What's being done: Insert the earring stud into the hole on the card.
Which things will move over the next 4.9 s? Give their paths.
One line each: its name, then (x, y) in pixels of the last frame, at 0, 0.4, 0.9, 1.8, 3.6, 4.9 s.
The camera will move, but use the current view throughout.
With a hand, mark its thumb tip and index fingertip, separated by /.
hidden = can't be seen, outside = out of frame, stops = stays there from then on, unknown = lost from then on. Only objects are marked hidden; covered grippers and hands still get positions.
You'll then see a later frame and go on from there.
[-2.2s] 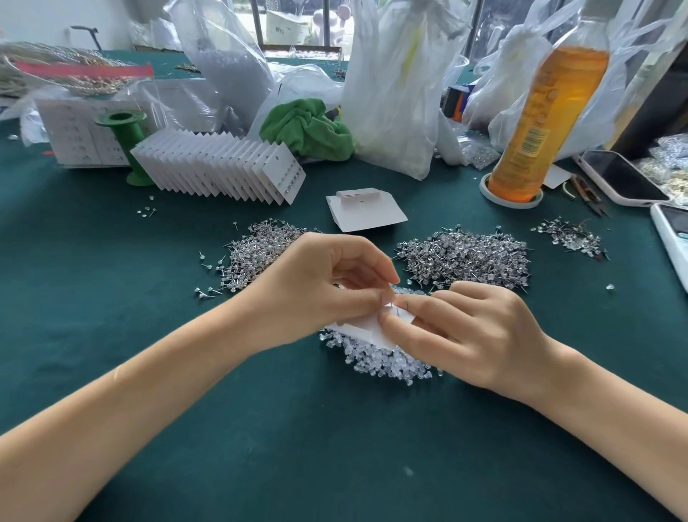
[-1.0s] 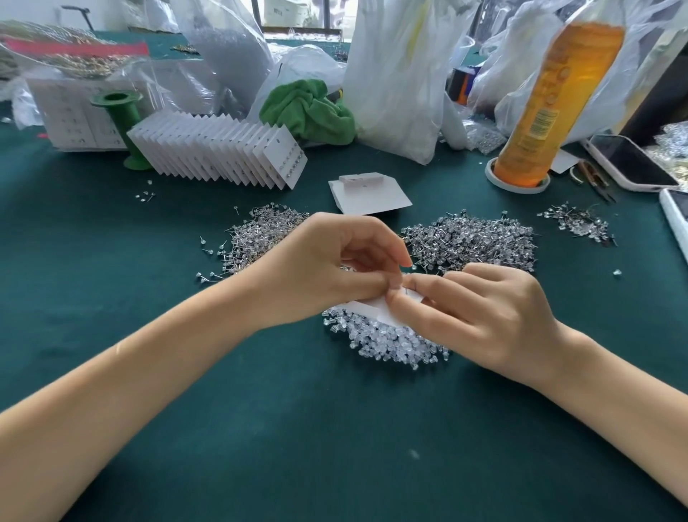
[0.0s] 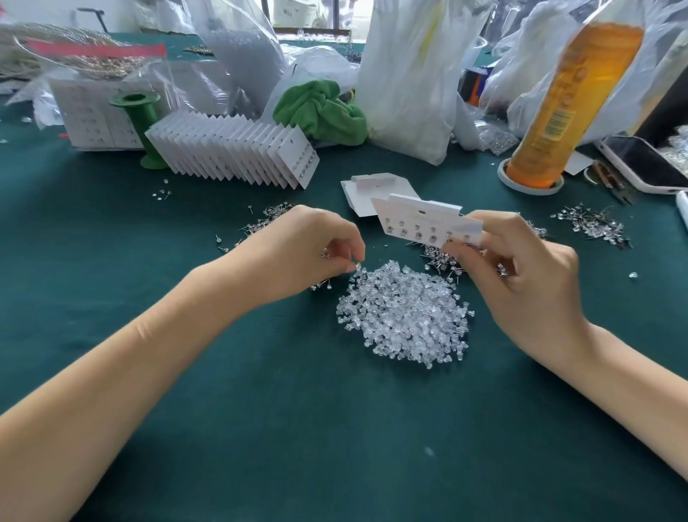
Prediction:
white card filled with studs: (427, 224) (422, 229) (421, 232) (373, 296) (373, 294) (374, 304)
left hand: (354, 268)/(364, 263) (357, 267)/(363, 265) (365, 266)/(373, 263) (403, 272)/(424, 250) (425, 282)/(457, 236) (413, 290)/(443, 265)
right hand: (453, 239)/(466, 220) (450, 243)/(459, 221) (447, 247)/(458, 225) (417, 288)/(399, 288) (427, 278)/(402, 285) (429, 276)/(395, 286)

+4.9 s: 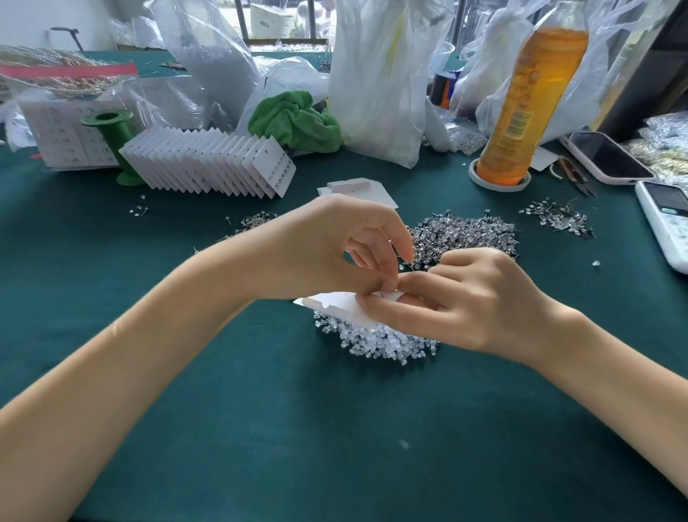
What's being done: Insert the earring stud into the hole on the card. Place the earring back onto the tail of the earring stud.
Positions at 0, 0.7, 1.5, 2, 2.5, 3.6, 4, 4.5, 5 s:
white card filled with studs: (344, 306) (348, 295) (385, 213) (319, 189) (283, 165) (278, 159) stops
white earring card with holes: (362, 192) (362, 192) (362, 192) (362, 192) (362, 192) (356, 188) (353, 185) (353, 178) (299, 163)
left hand: (384, 289)/(410, 263) (395, 281)/(409, 262) (341, 212)/(347, 218) (293, 192)/(288, 206) (272, 153)/(267, 169) (352, 217)/(350, 192) (335, 196)/(328, 210) (345, 155)/(356, 116) (320, 212)/(293, 144)
right hand: (399, 275)/(367, 287) (397, 269)/(372, 277) (411, 225)/(405, 199) (343, 184)/(333, 176) (296, 176)/(303, 176) (359, 218)/(357, 197) (379, 203)/(375, 209) (381, 181)/(381, 179) (306, 185)/(312, 186)

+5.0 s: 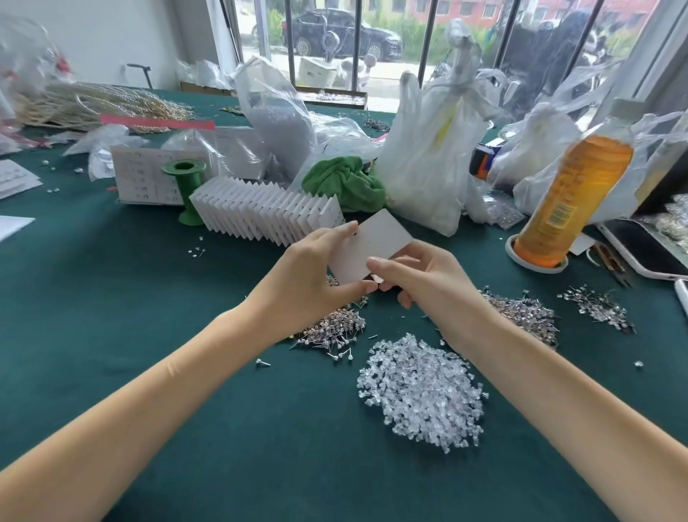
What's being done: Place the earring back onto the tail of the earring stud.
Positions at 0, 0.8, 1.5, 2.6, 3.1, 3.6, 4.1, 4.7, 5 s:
white earring card with holes: (369, 246) (339, 278) (363, 324) (366, 332) (352, 300) (334, 280) (339, 288) (356, 314) (354, 316)
silver earring stud: hidden (348, 326) (351, 305) (345, 314) (333, 295) (316, 276) (320, 285) (343, 309) (345, 306)
silver earring stud: hidden hidden hidden hidden hidden (344, 358) (350, 323) (359, 292) (358, 300)
left hand: (374, 284)/(354, 216) (345, 303)/(337, 235) (378, 348)/(373, 247) (386, 351)/(374, 239) (365, 317)/(342, 221) (349, 296)/(319, 210) (355, 307)/(334, 218) (378, 331)/(363, 235) (377, 330)/(366, 237)
right hand: (366, 259)/(371, 261) (347, 327)/(343, 328) (348, 308)/(357, 305) (340, 314)/(351, 316) (368, 281)/(377, 295) (333, 357)/(356, 353) (348, 325)/(351, 329) (360, 293)/(356, 297) (361, 297)/(359, 301)

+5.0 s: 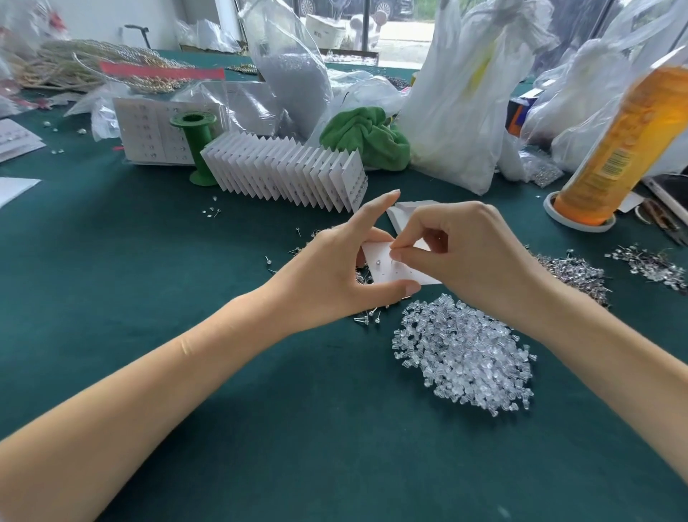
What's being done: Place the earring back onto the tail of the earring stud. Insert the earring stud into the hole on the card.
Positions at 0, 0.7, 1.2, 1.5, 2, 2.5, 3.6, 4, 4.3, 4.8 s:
white earring card with holes: (401, 266) (427, 268) (436, 279) (440, 284) (517, 291) (492, 354) (475, 374) stops
silver earring stud: (378, 263) (391, 271) hidden hidden hidden hidden hidden hidden hidden hidden
silver earring stud: (392, 256) (405, 268) hidden hidden hidden hidden hidden hidden hidden hidden
clear plastic earring back: hidden hidden hidden hidden hidden (400, 332) (454, 358) stops
left hand: (416, 288)/(401, 186) (427, 294)/(415, 185) (438, 314)/(437, 197) (437, 317)/(438, 216) (397, 285)/(401, 286) (399, 335)/(408, 332) (449, 359)/(459, 356) stops
right hand: (396, 254)/(395, 257) (390, 244)/(387, 224) (395, 271)/(384, 263) (390, 277)/(428, 277) (479, 293)/(543, 286) (470, 340)/(524, 343) (478, 355)/(506, 355) stops

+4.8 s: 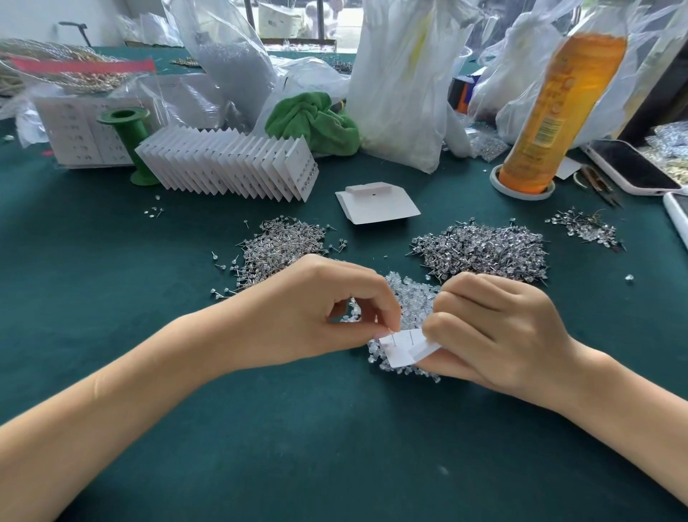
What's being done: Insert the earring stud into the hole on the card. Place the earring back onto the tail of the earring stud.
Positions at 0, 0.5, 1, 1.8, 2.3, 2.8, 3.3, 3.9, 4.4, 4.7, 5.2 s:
white earring card with holes: (412, 347) (412, 348) (414, 346) (420, 338) (416, 344) (416, 348) (412, 357) (447, 310) (465, 282) (458, 308) (437, 319)
left hand: (386, 330)/(394, 331) (388, 333)/(395, 331) (392, 336)/(397, 334) (400, 326)/(402, 325) (405, 327)/(405, 329) (400, 334)/(404, 338) (399, 346)/(402, 352) (373, 277)/(402, 284) (383, 254)/(395, 259) (349, 287)/(353, 279) (350, 285)/(355, 282)
right hand: (411, 321)/(444, 328) (412, 323)/(444, 329) (414, 322)/(446, 329) (402, 322)/(439, 315) (407, 325)/(433, 320) (413, 326)/(439, 328) (415, 340)/(439, 340) (414, 301)/(464, 293) (436, 260)/(465, 272) (436, 288)/(474, 298) (435, 298)/(464, 309)

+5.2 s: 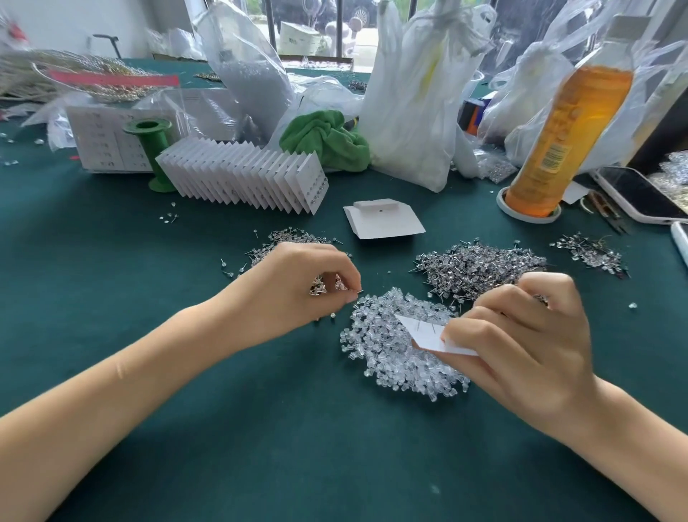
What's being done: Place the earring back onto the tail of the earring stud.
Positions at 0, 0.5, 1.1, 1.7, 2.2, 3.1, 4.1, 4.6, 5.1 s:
white earring card with holes: (435, 337) (410, 350) (401, 356) (400, 355) (399, 355) (400, 353) (392, 338) stops
left hand: (353, 298)/(358, 295) (405, 331)/(409, 323) (402, 342)/(410, 339) (406, 337)/(408, 339) (409, 337)/(412, 337) (405, 335)/(412, 333) (401, 324)/(405, 319) (407, 319)/(405, 321) (407, 325)/(401, 326)
right hand: (434, 316)/(462, 329) (422, 332)/(428, 341) (409, 340)/(417, 345) (408, 344)/(414, 348) (403, 341)/(417, 347) (407, 341)/(417, 347) (407, 326)/(410, 335) stops

